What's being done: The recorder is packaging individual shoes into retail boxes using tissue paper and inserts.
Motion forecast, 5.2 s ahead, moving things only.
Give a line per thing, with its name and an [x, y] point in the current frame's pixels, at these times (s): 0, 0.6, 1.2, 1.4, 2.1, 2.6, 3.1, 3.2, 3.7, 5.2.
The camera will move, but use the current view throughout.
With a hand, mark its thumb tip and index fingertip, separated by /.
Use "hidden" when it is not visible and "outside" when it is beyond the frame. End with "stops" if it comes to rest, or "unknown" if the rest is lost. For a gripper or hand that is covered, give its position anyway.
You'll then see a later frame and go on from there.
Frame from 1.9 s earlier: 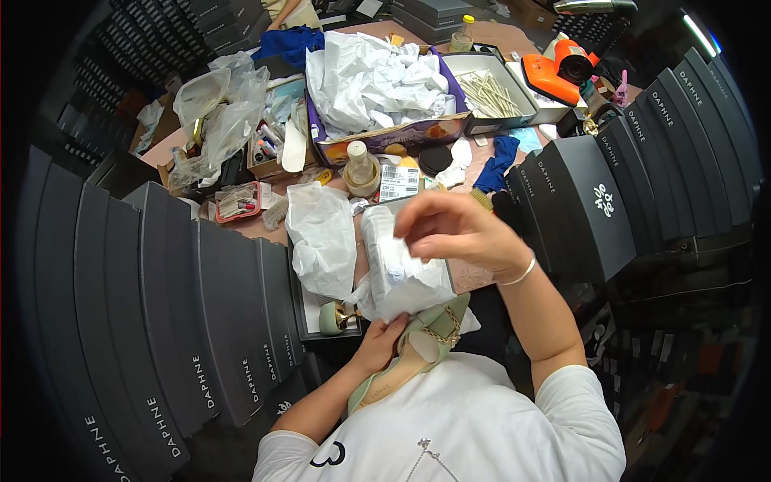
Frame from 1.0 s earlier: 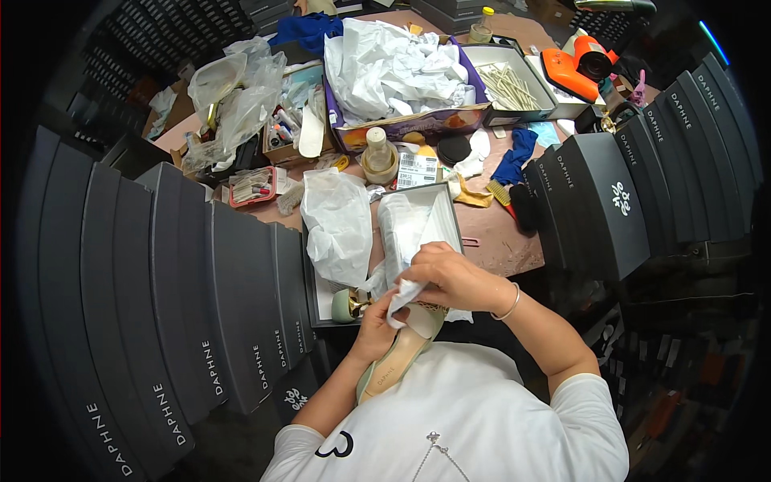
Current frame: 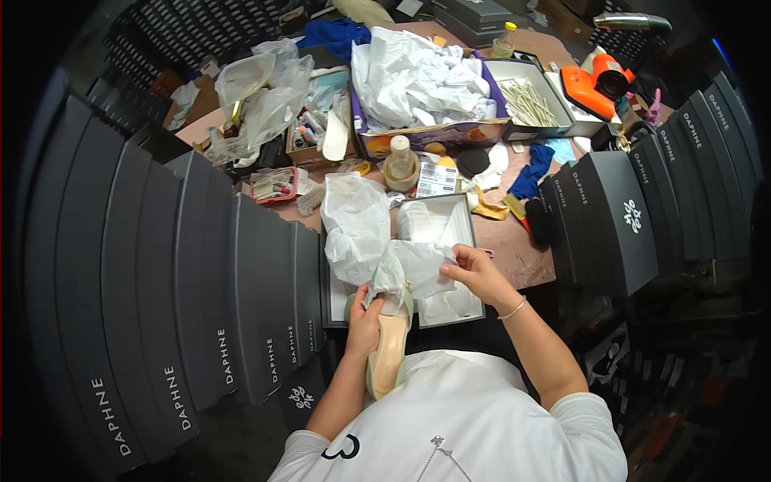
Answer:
mint green high-heeled shoe: [392, 328] [405, 344] [416, 328] [421, 323] [504, 251] [494, 239] stops
mint green high-heeled shoe: [358, 307] [358, 307] [358, 307] [358, 307] [358, 307] [359, 320] [377, 313] [359, 317] [373, 353] [396, 344]
white tissue paper sheet: [410, 268] [372, 290] [395, 273] [400, 264] [498, 217] stops
white tissue paper sheet: hidden hidden hidden hidden hidden [459, 107] [434, 249] [434, 246] [415, 256] [415, 271]
crumpled paper toe stuffing: [425, 268] [425, 268] [407, 306] [407, 296] hidden hidden hidden hidden hidden hidden
left hand: [382, 296]/[380, 281] [372, 305]/[365, 286] [393, 291]/[385, 270] [395, 285]/[391, 263] [419, 269]/[410, 251] [357, 297]/[356, 303] [372, 287]/[378, 292] [363, 291]/[376, 300] [371, 359]/[371, 342] [386, 308]/[402, 304]
right hand: [439, 272]/[437, 265] [389, 322]/[383, 314] [420, 309]/[406, 286] [416, 303]/[406, 284] [497, 232]/[504, 195] [456, 110]/[456, 101] [456, 269]/[459, 263] [449, 261]/[452, 251] [442, 272]/[445, 265] [424, 329]/[427, 323]

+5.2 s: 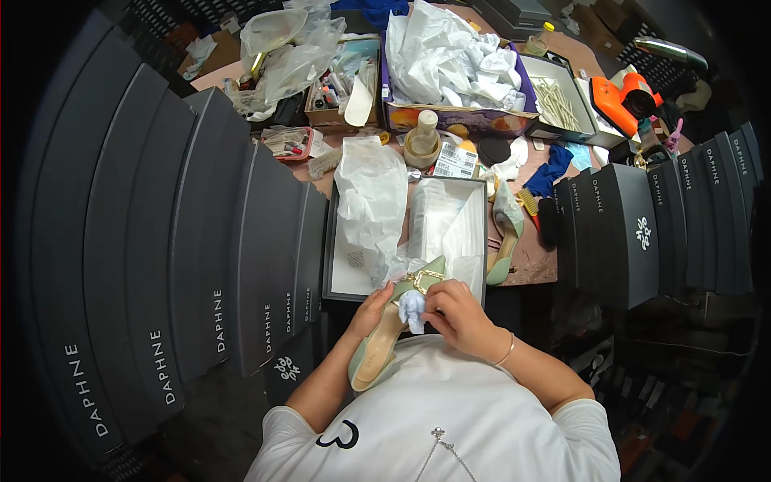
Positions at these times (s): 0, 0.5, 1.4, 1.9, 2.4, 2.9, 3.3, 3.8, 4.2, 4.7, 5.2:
mint green high-heeled shoe: [395, 323] [399, 347] [409, 341] [405, 335] [408, 347] [407, 342] [410, 343] [404, 339] [398, 320] [397, 320] [394, 325]
white tissue paper sheet: [431, 249] [424, 277] [419, 286] [438, 295] [443, 284] [403, 268] [421, 310] [444, 310] [447, 286] [436, 279] [439, 291]
crumpled paper toe stuffing: [412, 310] [461, 199] stops
left hand: [390, 283]/[407, 282] [399, 304]/[409, 305] [411, 299]/[422, 292] [416, 319]/[428, 297] [419, 327]/[432, 306] [413, 303]/[422, 299] [411, 301]/[425, 290] [421, 319]/[431, 289] [413, 295]/[418, 260] [410, 300]/[413, 270] [412, 307]/[417, 272]
right hand: [432, 311]/[437, 305] [439, 281]/[434, 285] [458, 300]/[453, 302] [475, 304]/[474, 291] [434, 240]/[426, 224] [452, 294]/[449, 282] [469, 313]/[463, 314] [467, 321]/[466, 318] [481, 304]/[483, 279] [435, 314]/[428, 303] [457, 288]/[457, 273]

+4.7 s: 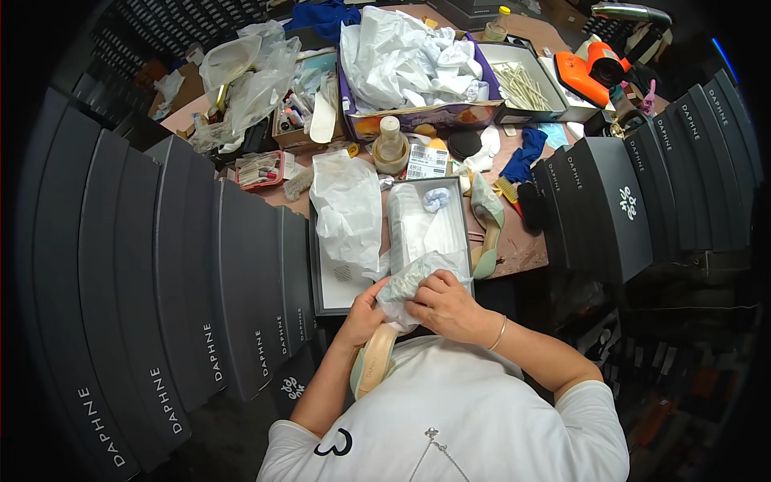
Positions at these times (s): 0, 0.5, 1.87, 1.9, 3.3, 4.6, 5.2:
mint green high-heeled shoe: [388, 329] [386, 334] [399, 309] [397, 311] [410, 294] [471, 213] [433, 294]
white tissue paper sheet: [417, 284] [421, 296] [383, 267] [383, 268] [392, 248] [428, 182] hidden
white translucent shoe bag: [347, 213] [347, 213] [347, 213] [347, 213] [347, 213] [346, 193] [385, 243]
left hand: [397, 308]/[397, 277] [400, 314]/[400, 279] [387, 279]/[365, 253] [385, 280]/[363, 255] [395, 276]/[374, 246] [301, 192]/[294, 199] [368, 284]/[378, 247]
right hand: [423, 318]/[414, 308] [442, 290]/[440, 274] [415, 257]/[410, 249] [424, 230]/[420, 222] [402, 265]/[404, 236] [529, 240]/[492, 233] [490, 299]/[450, 299]

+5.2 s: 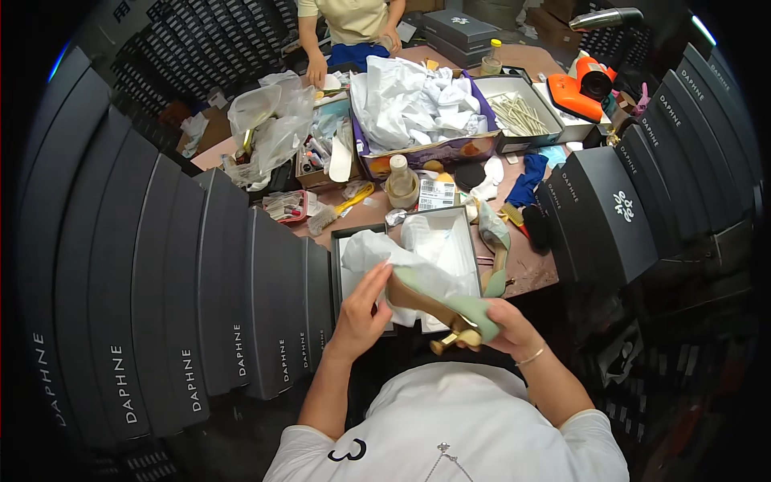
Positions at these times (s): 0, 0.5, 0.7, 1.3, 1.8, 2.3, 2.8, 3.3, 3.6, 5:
mint green high-heeled shoe: [438, 306] [400, 292] [390, 281] [370, 299] [376, 273] [470, 277] [513, 278] [492, 271] [499, 271] [441, 276]
white translucent shoe bag: [395, 265] [394, 286] [384, 275] [379, 292] [375, 260] [472, 275] [514, 277] [492, 272] [499, 272] [442, 279]
white translucent shoe bag: [447, 249] [447, 249] [447, 249] [447, 249] [447, 249] [447, 249] [447, 249] [452, 260] [418, 211] [354, 238]
white foam liner sheet: [418, 236] [418, 236] [418, 236] [418, 236] [418, 236] [418, 236] [418, 236] [446, 229] [459, 254] [417, 272]
left hand: [380, 300]/[387, 267] [425, 354]/[440, 334] [444, 365]/[458, 348] [343, 302]/[380, 289] [377, 303]/[331, 280] [466, 329]/[424, 286] [492, 289]/[489, 289] [442, 263]/[443, 252] [379, 236]/[381, 221] [368, 281]/[372, 275]
right hand: [490, 306]/[455, 311] [417, 297]/[397, 287] [405, 310]/[393, 291] [409, 335]/[384, 318] [413, 331]/[418, 270] [487, 299]/[476, 281] [516, 279]/[506, 263] [488, 277]/[483, 271] [494, 277]/[492, 269] [440, 291]/[440, 279]

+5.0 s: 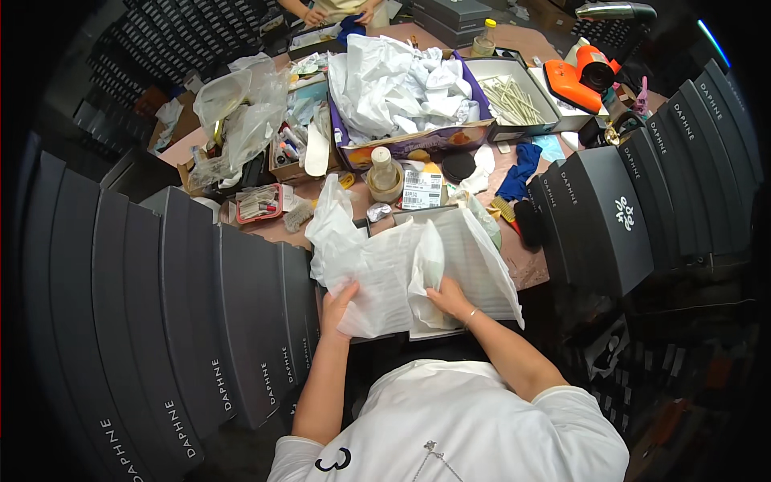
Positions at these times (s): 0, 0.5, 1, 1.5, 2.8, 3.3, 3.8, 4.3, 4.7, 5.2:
mint green high-heeled shoe: [485, 224] [485, 224] [485, 224] [485, 224] [485, 224] [485, 224] [492, 306] [449, 291] [440, 303] [417, 276]
mint green high-heeled shoe: [429, 275] [420, 294] hidden hidden hidden hidden hidden hidden hidden hidden
white tissue paper sheet: [482, 218] [482, 218] [482, 218] [482, 218] [482, 218] [482, 218] [448, 271] hidden hidden hidden
white translucent shoe bag: [429, 275] [421, 294] [426, 253] [410, 271] hidden hidden hidden hidden hidden hidden
white translucent shoe bag: [334, 231] [334, 231] [334, 231] [334, 231] [388, 245] [363, 275] [375, 253] [403, 254] [395, 253] [414, 274]
white foam liner sheet: [404, 275] [425, 278] [465, 267] [454, 281] [459, 291] stops
left hand: [352, 284]/[355, 276] [381, 307]/[393, 292] [452, 298]/[442, 275] [450, 313]/[443, 283] [369, 301]/[339, 256] [336, 278]/[337, 272] [358, 256]/[358, 242] [350, 293]/[348, 281] [392, 301]/[395, 284] [435, 347]/[448, 335]
right hand: [427, 290]/[428, 276] [416, 305]/[419, 289] [460, 293]/[455, 288] [486, 311]/[481, 289] [408, 257]/[404, 261] [514, 282]/[521, 246] [555, 329]/[531, 317] [494, 279]/[462, 287] [493, 300]/[456, 303] [444, 308]/[432, 284]

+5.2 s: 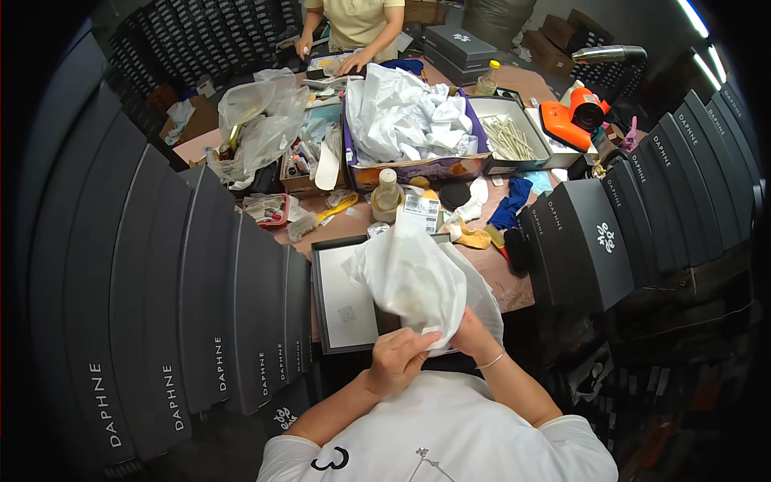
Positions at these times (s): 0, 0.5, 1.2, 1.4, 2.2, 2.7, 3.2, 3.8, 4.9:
mint green high-heeled shoe: [412, 287] [394, 303] [428, 281] [426, 287] hidden hidden hidden hidden hidden
white translucent shoe bag: [412, 280] [396, 293] [424, 279] [422, 285] [422, 293] [422, 293] hidden hidden hidden
white foam liner sheet: [475, 295] [475, 295] [475, 295] [473, 263] [444, 292] [438, 285] hidden hidden hidden
gray shoebox base: [436, 295] [436, 295] [436, 295] [436, 295] [436, 295] [436, 295] [429, 299] [580, 249] [604, 235]
gray DAPHNE shoebox lid: [346, 294] [346, 294] [346, 294] [346, 294] [346, 294] [358, 284] [427, 295] [582, 242] [624, 219]
left hand: [428, 348]/[441, 333] [367, 328]/[371, 314] [436, 292]/[420, 279] [445, 301]/[418, 283] [410, 305]/[402, 285] [365, 350]/[372, 344] [411, 319]/[401, 307] [518, 325]/[523, 273] [413, 325]/[421, 316]
right hand: [436, 316]/[426, 294] [386, 350]/[377, 325] [428, 323]/[447, 290] [466, 331]/[472, 312] [477, 304]/[490, 278] [441, 305]/[446, 279] [454, 290]/[456, 290] [621, 251]/[621, 231] [591, 313]/[594, 310]

